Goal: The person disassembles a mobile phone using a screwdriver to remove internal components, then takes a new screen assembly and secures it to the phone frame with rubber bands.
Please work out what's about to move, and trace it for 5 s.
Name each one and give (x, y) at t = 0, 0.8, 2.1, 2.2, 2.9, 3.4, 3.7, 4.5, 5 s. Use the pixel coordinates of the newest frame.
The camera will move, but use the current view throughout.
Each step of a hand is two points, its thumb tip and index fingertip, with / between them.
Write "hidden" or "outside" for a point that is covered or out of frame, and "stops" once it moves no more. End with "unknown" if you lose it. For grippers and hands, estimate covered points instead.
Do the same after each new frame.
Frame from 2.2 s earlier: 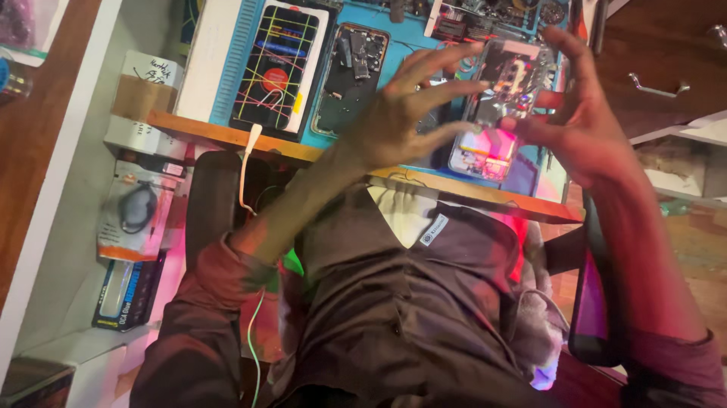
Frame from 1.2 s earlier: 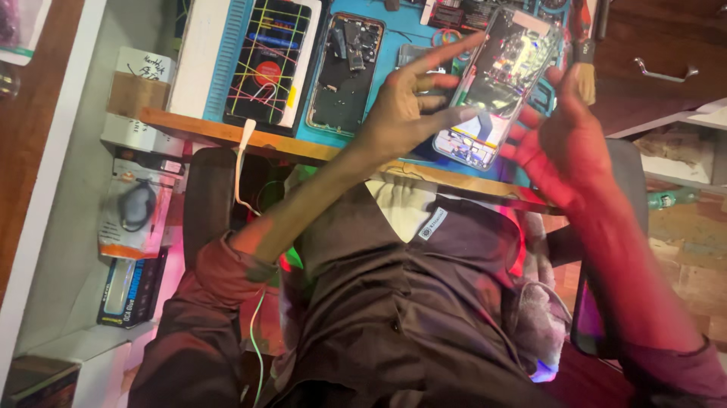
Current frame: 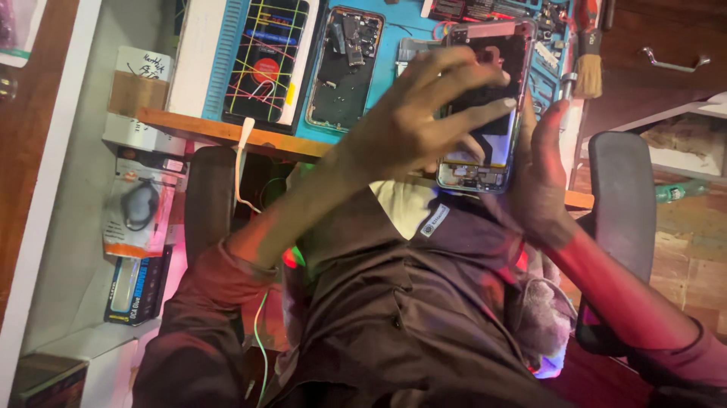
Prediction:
opened phone with exposed battery: (486, 107) (483, 105) (457, 119) (458, 121) (456, 130) stops
left hand: (474, 153)/(499, 107) (448, 103)/(455, 81) (450, 124)/(462, 33) (456, 129)/(468, 28) (468, 139)/(472, 58) (464, 125)/(470, 65) (461, 151)/(467, 41) (439, 150)/(463, 66) (449, 141)/(468, 66)
right hand: (572, 105)/(499, 71) (560, 95)/(487, 68) (526, 113)/(465, 83) (523, 115)/(468, 82) (523, 137)/(477, 92) (511, 139)/(479, 91) (512, 140)/(478, 84) (507, 135)/(475, 90) (502, 129)/(480, 95)

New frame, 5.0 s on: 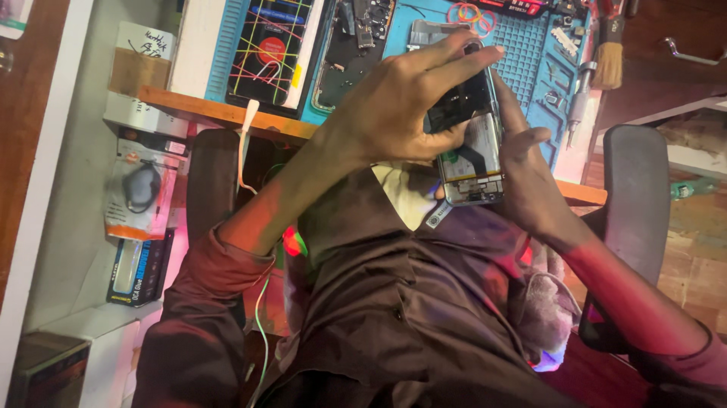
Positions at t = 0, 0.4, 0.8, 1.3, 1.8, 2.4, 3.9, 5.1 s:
opened phone with exposed battery: (467, 122) (466, 122) (463, 125) (485, 115) (499, 124) (491, 126) (449, 139) (459, 144)
grey precision screwdriver: (580, 99) (580, 99) (580, 99) hidden hidden hidden (593, 109) (513, 108)
left hand: (463, 131)/(489, 51) (471, 135)/(488, 44) (459, 135)/(482, 49) (478, 110)/(462, 7) (432, 70)/(463, 105) (427, 59)/(496, 63) (423, 64)/(500, 61) (432, 72)/(496, 72)
right hand: (521, 120)/(497, 84) (468, 143)/(500, 77) (528, 135)/(491, 77) (561, 124)/(528, 68) (532, 158)/(549, 69) (506, 148)/(528, 67) (643, 88)/(627, 81) (507, 117)/(548, 65)

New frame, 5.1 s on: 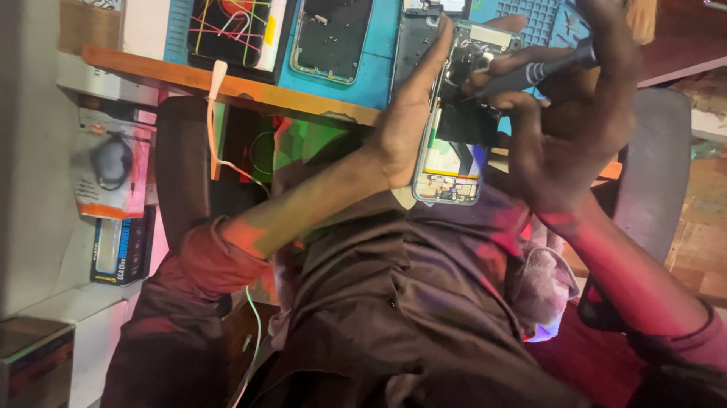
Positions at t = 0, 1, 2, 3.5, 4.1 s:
opened phone with exposed battery: (466, 116) (457, 114) (452, 115) (451, 113) (450, 108)
grey precision screwdriver: (534, 74) (518, 73) (514, 63) (500, 53) (500, 60)
left hand: (437, 26)/(514, 26) (438, 16)/(508, 29) (445, 20)/(508, 50) (433, 22)/(495, 31) (426, 20)/(489, 25)
right hand: (526, 84)/(592, 20) (512, 74)/(541, 31) (511, 74)/(531, 33) (531, 53)/outside (533, 66)/outside

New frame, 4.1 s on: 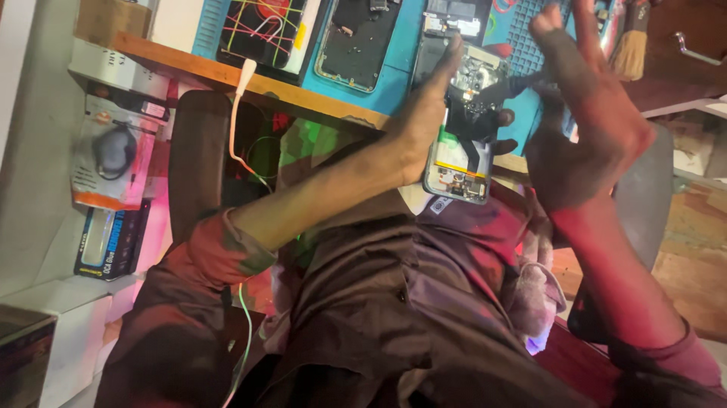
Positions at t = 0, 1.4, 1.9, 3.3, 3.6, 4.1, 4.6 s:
opened phone with exposed battery: (468, 125) (471, 129) (471, 130) (460, 127) (455, 127) (464, 139) (458, 135)
grey precision screwdriver: (525, 83) (552, 91) (598, 61) (571, 61) (575, 64) (582, 68) (590, 73)
left hand: (454, 42)/(510, 52) (450, 43)/(515, 58) (452, 37)/(530, 53) (468, 127)/(481, 19) (463, 89)/(481, 36) (479, 138)/(491, 54) (466, 93)/(486, 47)
right hand: (553, 91)/(558, 31) (528, 114)/(610, 42) (602, 81)/(635, 38) (550, 60)/(597, 10) (506, 120)/(583, 44) (517, 111)/(574, 59) (494, 126)/(567, 53)

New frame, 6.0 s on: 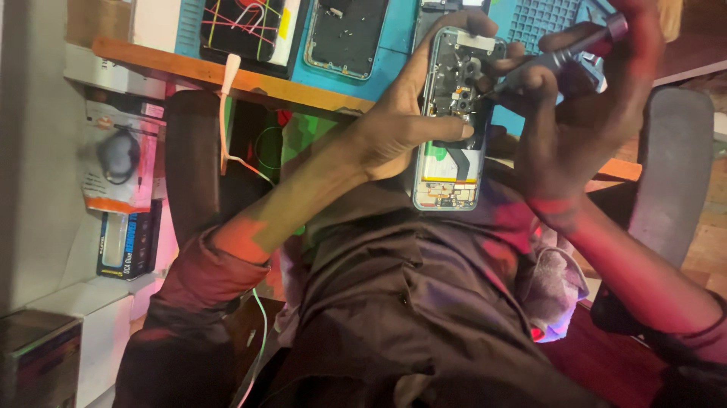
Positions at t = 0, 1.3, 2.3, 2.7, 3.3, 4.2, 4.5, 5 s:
opened phone with exposed battery: (458, 120) (453, 117) (447, 135) (448, 145) (431, 119) (432, 118) (432, 122) (433, 125)
grey precision screwdriver: (557, 59) (539, 78) outside outside outside (525, 48) (499, 62) (487, 69)
left hand: (467, 139)/(483, 24) (466, 133)/(475, 31) (468, 143)/(495, 62) (449, 56)/(502, 70) outside/(477, 28) (436, 46)/(454, 37) (427, 42)/(452, 22) (414, 33)/(455, 34)
right hand: (535, 77)/(616, 25) (551, 73)/(604, 19) outside/(596, 3) outside outside (448, 123)/(491, 42) (456, 144)/(482, 39) (450, 150)/(475, 43)

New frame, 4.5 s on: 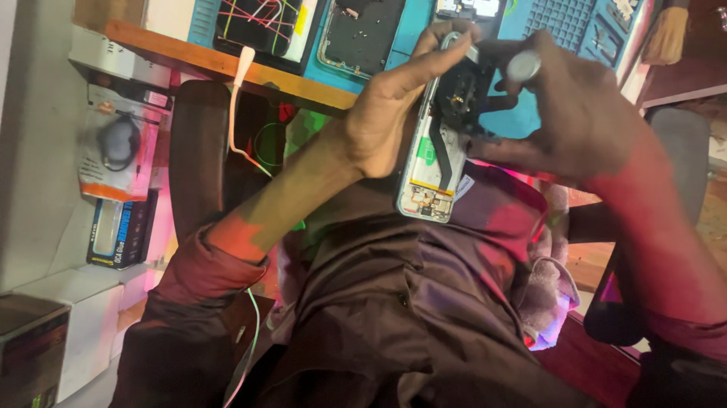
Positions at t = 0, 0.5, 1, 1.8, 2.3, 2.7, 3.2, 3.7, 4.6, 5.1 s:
opened phone with exposed battery: (446, 127) (447, 130) (467, 134) (460, 101) (459, 116) (460, 120) (462, 123) (461, 126) (455, 103) (468, 111)
grey precision screwdriver: (518, 71) (505, 78) (521, 90) (550, 112) (540, 123) (539, 123) (544, 127) (540, 127) (599, 123) (602, 137)
left hand: (448, 48)/(473, 30) (436, 38)/(475, 41) (465, 94)/(481, 2) (460, 114)/outside (464, 108)/(456, 4) (451, 102)/(468, 25) (452, 98)/(470, 40) (447, 91)/(462, 50) (475, 88)/outside (488, 128)/outside
right hand: (468, 150)/(503, 48) (462, 156)/(495, 51) (514, 63)/(569, 40) (478, 167)/(528, 121) (473, 172)/(529, 144) (474, 170)/(525, 144) (476, 172)/(530, 146) (477, 175)/(528, 149) (508, 154)/(582, 132) (523, 169)/(594, 149)

